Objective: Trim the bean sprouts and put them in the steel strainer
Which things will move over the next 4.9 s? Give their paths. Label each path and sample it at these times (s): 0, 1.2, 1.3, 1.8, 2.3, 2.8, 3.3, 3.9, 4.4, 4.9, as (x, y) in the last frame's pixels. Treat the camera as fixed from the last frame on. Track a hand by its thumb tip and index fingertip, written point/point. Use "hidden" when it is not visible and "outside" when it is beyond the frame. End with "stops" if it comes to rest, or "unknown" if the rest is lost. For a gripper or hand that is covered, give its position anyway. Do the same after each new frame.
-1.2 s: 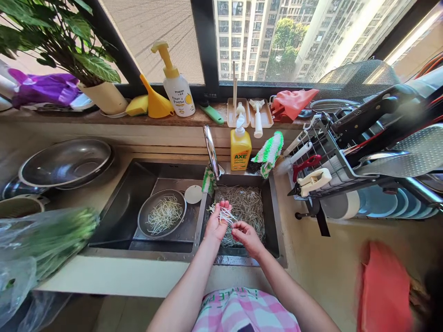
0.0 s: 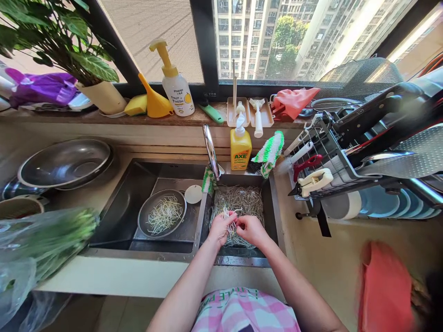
handful of bean sprouts: (228, 221) (227, 213) (227, 212) (227, 215) (194, 223) (160, 222) hidden hidden hidden hidden
left hand: (237, 214)/(234, 213) (219, 205)/(222, 205) (220, 206)/(222, 206) (223, 208)/(225, 207) (188, 215)/(188, 213) (163, 214)/(163, 211) (180, 225)/(184, 219) (239, 221)/(238, 210) (235, 219)/(236, 213) (234, 217)/(237, 218)
right hand: (239, 227)/(239, 232) (236, 223)/(234, 224) stops

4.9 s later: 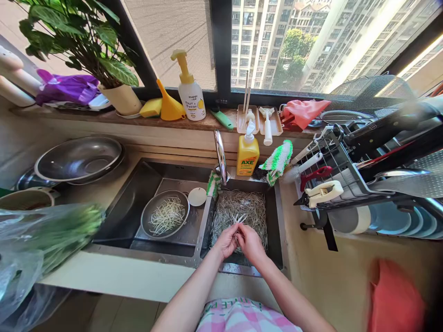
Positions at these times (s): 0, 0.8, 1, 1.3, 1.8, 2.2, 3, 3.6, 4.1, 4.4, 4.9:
handful of bean sprouts: (239, 222) (240, 227) (241, 227) (241, 227) (241, 226) (240, 228) (244, 230) (246, 233) (245, 234) (245, 234) (242, 229)
left hand: (238, 224)/(241, 225) (242, 228)/(239, 232) (242, 228)/(240, 235) (243, 230)/(241, 235) (243, 228)/(241, 233) (244, 231)/(242, 233) (243, 234)/(240, 235) (245, 238)/(243, 239) (245, 238)/(243, 237) (244, 238)/(243, 238) (249, 232)/(247, 229)
right hand: (240, 234)/(235, 227) (254, 225)/(248, 222) (254, 226)/(248, 225) (256, 222)/(253, 223) (254, 225)/(253, 228) (249, 230)/(245, 229) (256, 227)/(251, 228) (255, 224)/(251, 224) (251, 226)/(248, 227) (252, 232)/(250, 235) (255, 220)/(255, 219)

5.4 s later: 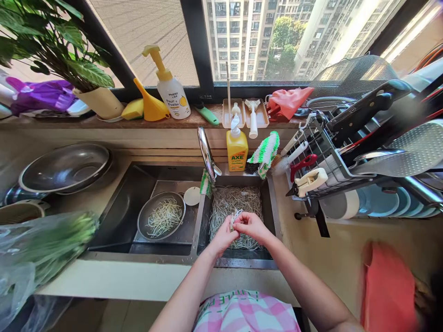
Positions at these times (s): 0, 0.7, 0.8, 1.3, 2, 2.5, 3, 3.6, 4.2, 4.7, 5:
handful of bean sprouts: (234, 221) (236, 219) (236, 218) (236, 220) (233, 233) (220, 221) (224, 228) (231, 226) (224, 217) (225, 220) (228, 224)
left hand: (243, 231)/(241, 221) (241, 230)/(243, 221) (241, 226)/(242, 220) (240, 221)/(242, 223) (234, 224)/(237, 229) (216, 211)/(219, 211) (218, 212)/(220, 212) (237, 222)/(240, 221) (234, 218)/(233, 216) (222, 211)/(223, 210) (223, 212)/(225, 210)
right hand: (235, 226)/(237, 225) (237, 222)/(240, 224) (239, 219)/(242, 222) (245, 216)/(245, 218) (247, 216)/(248, 218) (244, 231)/(244, 229) (233, 248)/(235, 247) (237, 216)/(236, 216) (236, 228)/(237, 230) (248, 224)/(247, 222) (234, 237)/(233, 234)

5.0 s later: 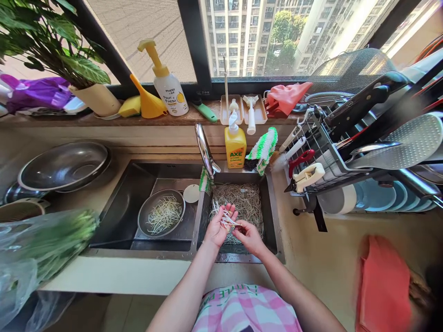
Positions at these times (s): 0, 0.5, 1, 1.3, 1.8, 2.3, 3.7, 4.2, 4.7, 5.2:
handful of bean sprouts: (227, 219) (230, 220) (225, 219) (226, 219) (221, 222) (169, 227) hidden hidden hidden hidden
handful of bean sprouts: hidden hidden hidden hidden hidden hidden hidden (229, 230) (231, 223) (226, 213)
left hand: (222, 208)/(224, 206) (234, 217)/(238, 215) (225, 210)/(225, 210) (225, 210)/(225, 209) (216, 212)/(218, 211) (167, 218)/(170, 215) (229, 225)/(230, 223) (223, 213)/(228, 215) (229, 215)/(234, 216) (230, 214)/(233, 209)
right hand: (233, 233)/(232, 229) (237, 213)/(238, 215) (241, 224)/(239, 224) (237, 230)/(234, 229) (240, 223)/(239, 225) (243, 219)/(237, 214) unknown

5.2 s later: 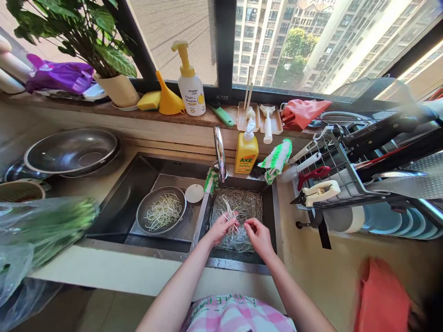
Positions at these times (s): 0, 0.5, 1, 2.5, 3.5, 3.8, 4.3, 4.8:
handful of bean sprouts: (230, 219) (237, 232) (234, 230) (237, 230) (239, 230) (238, 234) (239, 233) (239, 243)
left hand: (236, 220)/(237, 214) (243, 239)/(246, 235) (237, 234)/(240, 227) (244, 228)/(245, 222) (249, 237)/(247, 230) (250, 241)/(249, 233) (250, 239)/(248, 236) (246, 249)/(244, 248)
right hand: (245, 225)/(243, 225) (243, 219)/(238, 220) (258, 207)/(255, 205) (253, 218)/(252, 219) (255, 218)/(251, 219) (245, 229)/(244, 230) (249, 223)/(249, 225) (246, 224)/(243, 227)

